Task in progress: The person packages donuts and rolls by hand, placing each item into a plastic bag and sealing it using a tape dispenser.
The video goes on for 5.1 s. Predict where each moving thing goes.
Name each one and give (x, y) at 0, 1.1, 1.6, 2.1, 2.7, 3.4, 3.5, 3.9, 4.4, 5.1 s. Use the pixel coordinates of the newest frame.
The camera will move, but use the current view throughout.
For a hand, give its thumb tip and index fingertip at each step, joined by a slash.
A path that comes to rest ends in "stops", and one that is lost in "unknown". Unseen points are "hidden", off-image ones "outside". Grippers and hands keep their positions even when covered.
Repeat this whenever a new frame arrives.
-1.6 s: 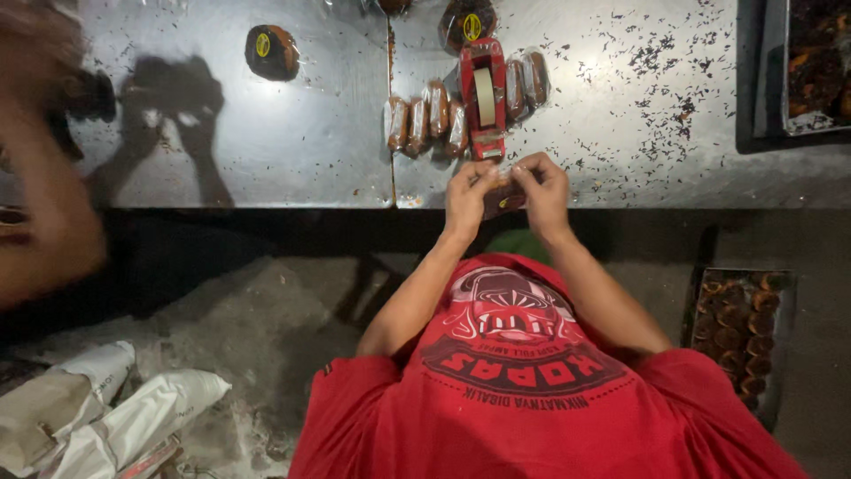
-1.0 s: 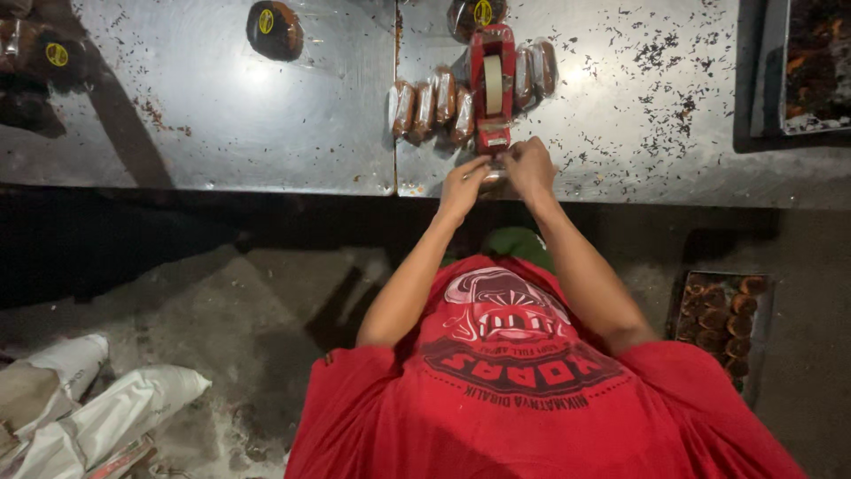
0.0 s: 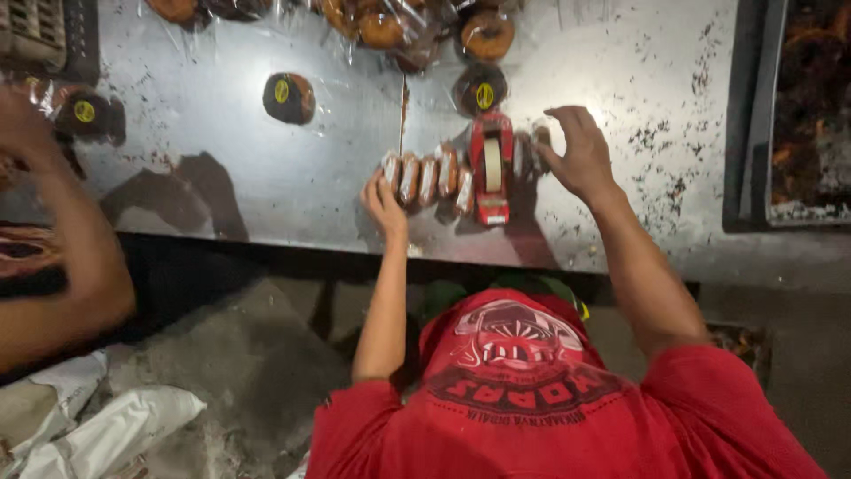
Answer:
bagged chocolate donut: (391, 176) (389, 174) (394, 194) stops
bagged chocolate donut: hidden outside outside (524, 70) (565, 58) (542, 238) (539, 279) (524, 303) (506, 260) (509, 262)
left hand: (383, 183)/(381, 173) (388, 194)/(374, 188) (374, 198)/(369, 190) (490, 97)/(491, 91) (567, 65)/(571, 50) (520, 230)/(538, 209) (510, 249)/(542, 227) (483, 255)/(523, 224) (504, 243)/(504, 233) (492, 224)/(482, 204)
right hand: (536, 149)/(547, 115) outside outside (539, 42)/(560, 30) (595, 52)/(592, 34) (557, 243)/(560, 210) (543, 253)/(546, 240) (532, 286)/(536, 277) (531, 227)/(530, 228) (518, 241)/(517, 243)

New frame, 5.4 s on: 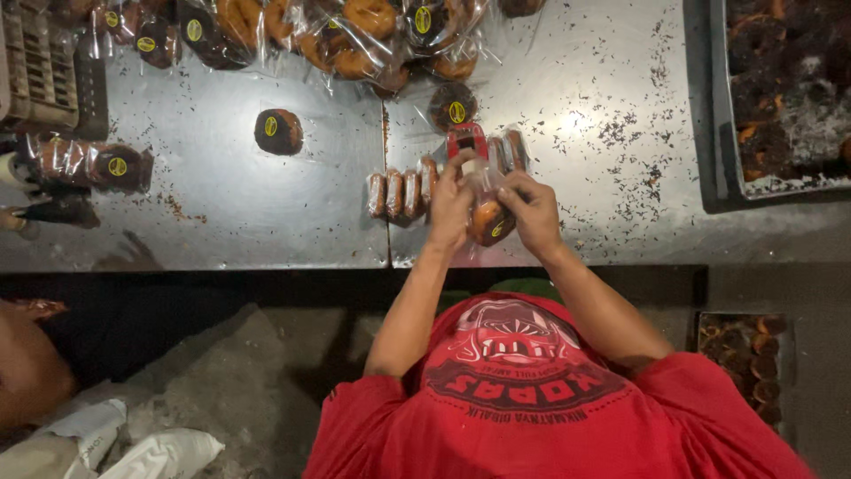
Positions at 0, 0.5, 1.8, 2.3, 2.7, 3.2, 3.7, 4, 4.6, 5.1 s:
bagged chocolate donut: (491, 221) (493, 222) (492, 235) (486, 238) (471, 224) (376, 184) (367, 174) stops
bagged chocolate donut: (452, 106) (452, 106) (452, 106) (452, 106) (452, 106) (462, 97) (448, 92) (461, 214) (476, 227) (496, 219)
left hand: (477, 181)/(475, 163) (490, 203)/(490, 190) (485, 226)/(488, 221) (464, 231)/(470, 231) (452, 214)/(469, 206) (368, 192)/(368, 183) (408, 172)/(380, 153) (460, 204)/(457, 182) (465, 190)/(466, 185) (489, 186)/(491, 180)
right hand: (500, 193)/(498, 199) (503, 191)/(496, 185) (480, 193)/(484, 196) (496, 231)/(496, 227) (481, 237)/(485, 206) (469, 87)/(482, 66) (461, 112)/(471, 84) (482, 181)/(481, 178) (480, 206)/(481, 201) (500, 185)/(504, 181)

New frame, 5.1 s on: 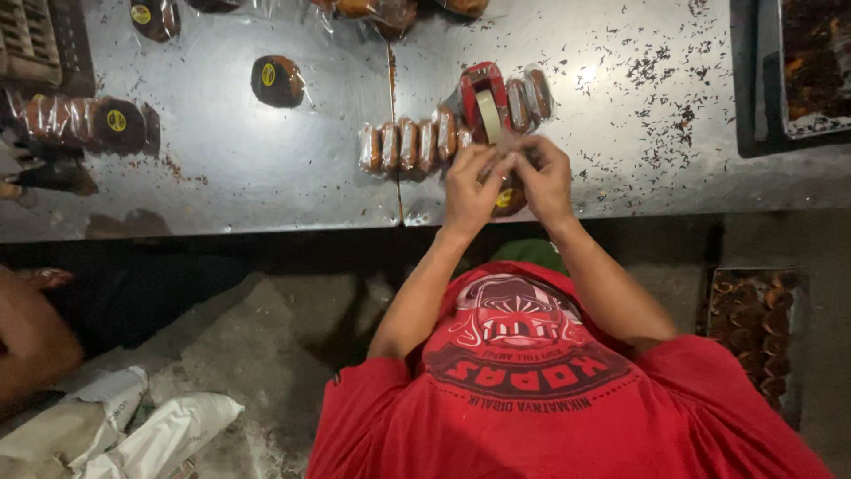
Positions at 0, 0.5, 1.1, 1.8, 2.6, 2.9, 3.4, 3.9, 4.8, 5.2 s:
bagged chocolate donut: (505, 194) (509, 185) (505, 204) (496, 200) (370, 177) (352, 141) (335, 145) (330, 138) stops
bagged chocolate donut: hidden hidden hidden hidden hidden hidden outside (458, 152) (473, 191) (502, 180)
left hand: (498, 157)/(500, 150) (506, 170)/(494, 150) (497, 186)/(498, 182) (490, 190)/(493, 177) (355, 191)/(364, 173) (341, 148)/(341, 135) (331, 161)/(332, 150) (461, 155)/(450, 128) (448, 153)/(443, 137) (474, 130)/(489, 132)
right hand: (510, 155)/(514, 150) (516, 160)/(513, 155) (518, 178)/(521, 186) (496, 176)/(508, 177) (467, 212)/(468, 190) (446, 186)/(455, 165) outside (456, 140)/(454, 121) (486, 167)/(485, 165) (519, 151)/(513, 157)

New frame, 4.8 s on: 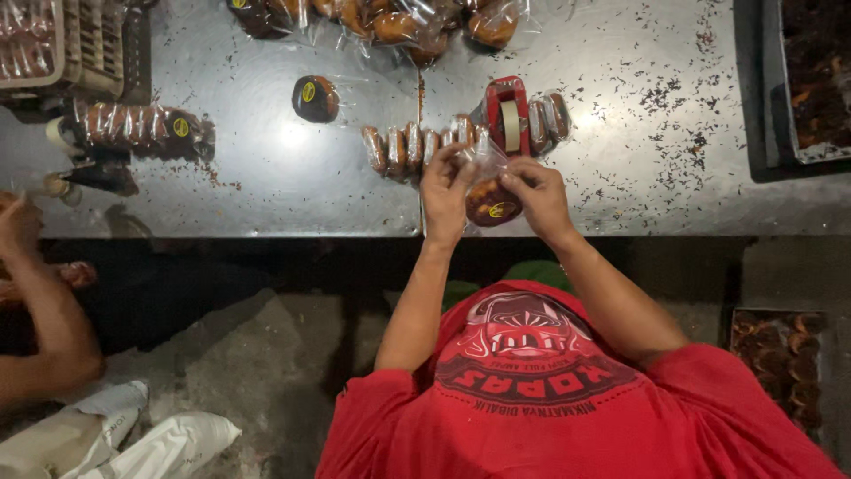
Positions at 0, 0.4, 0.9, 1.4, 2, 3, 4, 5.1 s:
bagged chocolate donut: (492, 201) (520, 192) (541, 180) (533, 199) (509, 218) (487, 216) (343, 156) (336, 150)
bagged chocolate donut: hidden hidden hidden hidden hidden hidden (426, 15) (495, 211)
left hand: (469, 164)/(465, 150) (494, 146)/(507, 148) (534, 143)/(531, 127) (530, 186)/(519, 164) (499, 198)/(500, 201) (472, 208)/(488, 206) (337, 157)/(330, 160) (475, 175)/(494, 174)
right hand: (504, 179)/(503, 177) (535, 166)/(530, 172) (549, 141)/(562, 133) (538, 173)/(537, 165) (517, 193)/(525, 205) (493, 212)/(492, 207) (397, 11)/(403, 3) (501, 186)/(505, 189)

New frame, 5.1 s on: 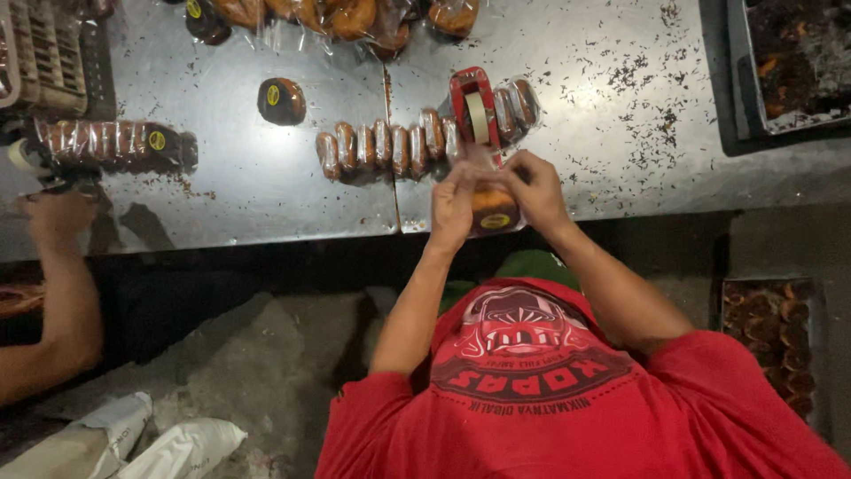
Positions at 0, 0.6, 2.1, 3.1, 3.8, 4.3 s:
bagged chocolate donut: (493, 209) (503, 204) (492, 205) (462, 189) (296, 149) (286, 168)
bagged chocolate donut: hidden hidden hidden hidden (359, 26) (460, 174)
left hand: (471, 174)/(490, 171) (496, 170)/(496, 162) (484, 190)/(490, 186) (458, 184)/(463, 169) (336, 138)/(299, 134) (458, 167)/(446, 142)
right hand: (498, 182)/(502, 185) (507, 173)/(502, 177) (488, 149)/(494, 150) (470, 205)/(469, 175) (344, 52)/(332, 37) (467, 144)/(468, 143)

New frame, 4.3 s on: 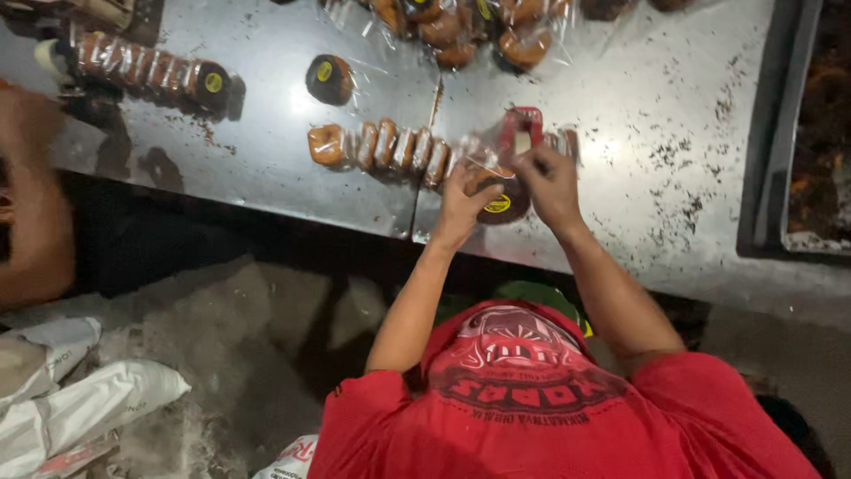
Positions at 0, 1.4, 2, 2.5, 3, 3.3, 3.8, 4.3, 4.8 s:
bagged chocolate donut: (499, 196) (520, 239) (524, 229) (507, 237) (503, 236) (498, 238) (367, 157) (342, 135) (345, 157)
bagged chocolate donut: hidden hidden hidden hidden hidden hidden (516, 40) (514, 39) (500, 221)
left hand: (500, 189)/(491, 161) (521, 212)/(520, 197) (519, 210)/(516, 205) (492, 226)/(501, 223) (490, 224)/(494, 221) (482, 222)/(489, 223) (376, 169)/(366, 156) (369, 138)/(353, 130) (500, 204)/(506, 196)
right hand: (513, 168)/(513, 168) (535, 211)/(534, 197) (533, 217)/(537, 213) (529, 184)/(532, 187) (526, 215)/(530, 218) (504, 233)/(511, 213) (497, 174)/(502, 145) (516, 29)/(517, 38) (514, 191)/(535, 145)

